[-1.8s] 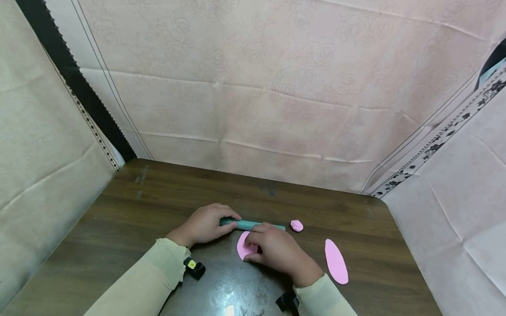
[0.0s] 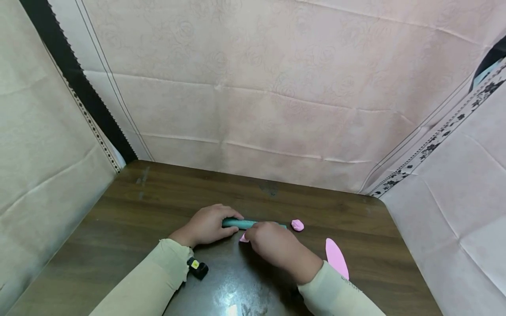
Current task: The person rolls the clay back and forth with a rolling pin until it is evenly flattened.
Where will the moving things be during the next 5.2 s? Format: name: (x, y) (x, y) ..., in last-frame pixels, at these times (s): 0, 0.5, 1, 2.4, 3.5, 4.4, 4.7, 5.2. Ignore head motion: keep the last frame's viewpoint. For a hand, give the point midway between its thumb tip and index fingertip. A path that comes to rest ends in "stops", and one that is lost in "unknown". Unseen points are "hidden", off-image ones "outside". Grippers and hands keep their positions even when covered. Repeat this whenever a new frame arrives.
flat pink clay piece: (244, 238) (279, 219) (318, 229) (313, 243) stops
pink clay piece: (297, 225) (297, 225) (297, 225) (297, 225) (297, 224) (252, 236) (248, 242) (249, 241)
right hand: (245, 240) (280, 223) (316, 231) (308, 269) (292, 225) (247, 237) (243, 244) (247, 238)

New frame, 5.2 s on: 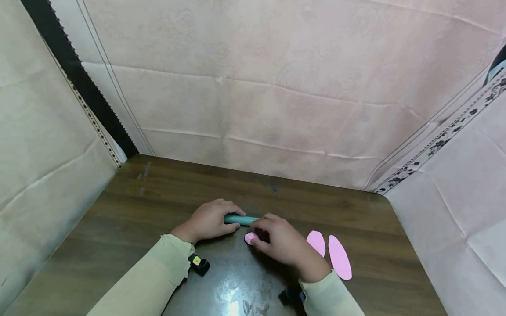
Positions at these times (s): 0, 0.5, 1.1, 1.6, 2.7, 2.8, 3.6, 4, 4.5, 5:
teal rolling pin: (255, 221) (256, 222) (255, 223) (254, 228) (251, 235) (252, 235) (251, 225) (250, 222) (250, 227) (249, 232)
right hand: (249, 235) (260, 224) (261, 223) (265, 230) (253, 229) (252, 226) (255, 204) (255, 200) (254, 206) (253, 215)

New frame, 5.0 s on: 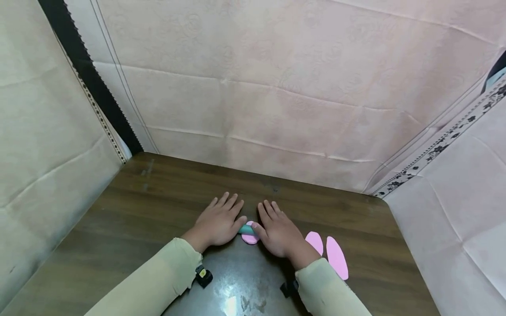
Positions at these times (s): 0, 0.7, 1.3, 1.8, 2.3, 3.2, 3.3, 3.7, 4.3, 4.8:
teal rolling pin: (249, 230) (249, 238) (247, 248) (246, 258) (247, 251) (248, 233) (248, 231) (248, 225) (248, 222) (247, 229)
left hand: (243, 210) (243, 225) (240, 245) (239, 264) (240, 243) (242, 207) (242, 204) unknown

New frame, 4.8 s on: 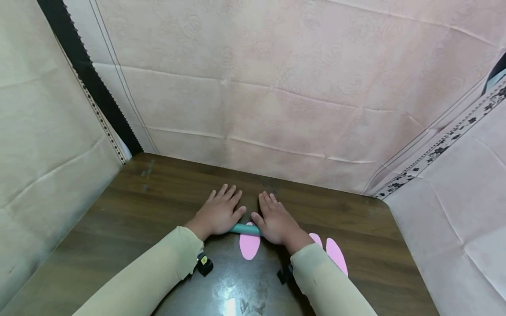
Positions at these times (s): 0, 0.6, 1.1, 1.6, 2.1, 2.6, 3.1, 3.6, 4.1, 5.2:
teal rolling pin: (247, 230) (245, 242) (244, 252) (243, 261) (244, 252) (245, 238) (246, 228) (246, 223) (246, 233) (246, 263)
left hand: (241, 199) (240, 223) (238, 243) (236, 261) (238, 241) (241, 213) (242, 195) (243, 189) (242, 204) (243, 269)
right hand: (254, 204) (251, 226) (249, 247) (248, 262) (248, 245) (250, 215) (254, 199) unknown

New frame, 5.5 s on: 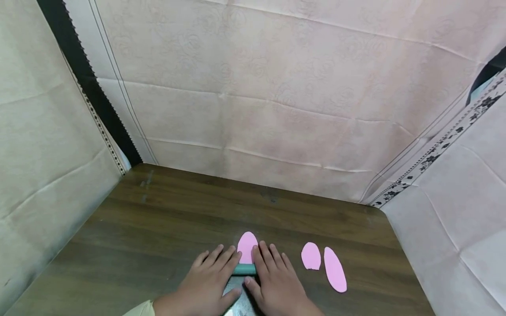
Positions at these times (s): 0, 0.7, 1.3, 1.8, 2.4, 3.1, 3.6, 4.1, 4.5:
teal rolling pin: (244, 269) (243, 250) (244, 237) (247, 231) (244, 231) (252, 232) stops
left hand: (241, 270) (240, 226) (240, 206) (243, 219) (233, 231) stops
right hand: (248, 262) (248, 225) (250, 206) (251, 199) (245, 220) (242, 273) (243, 265) stops

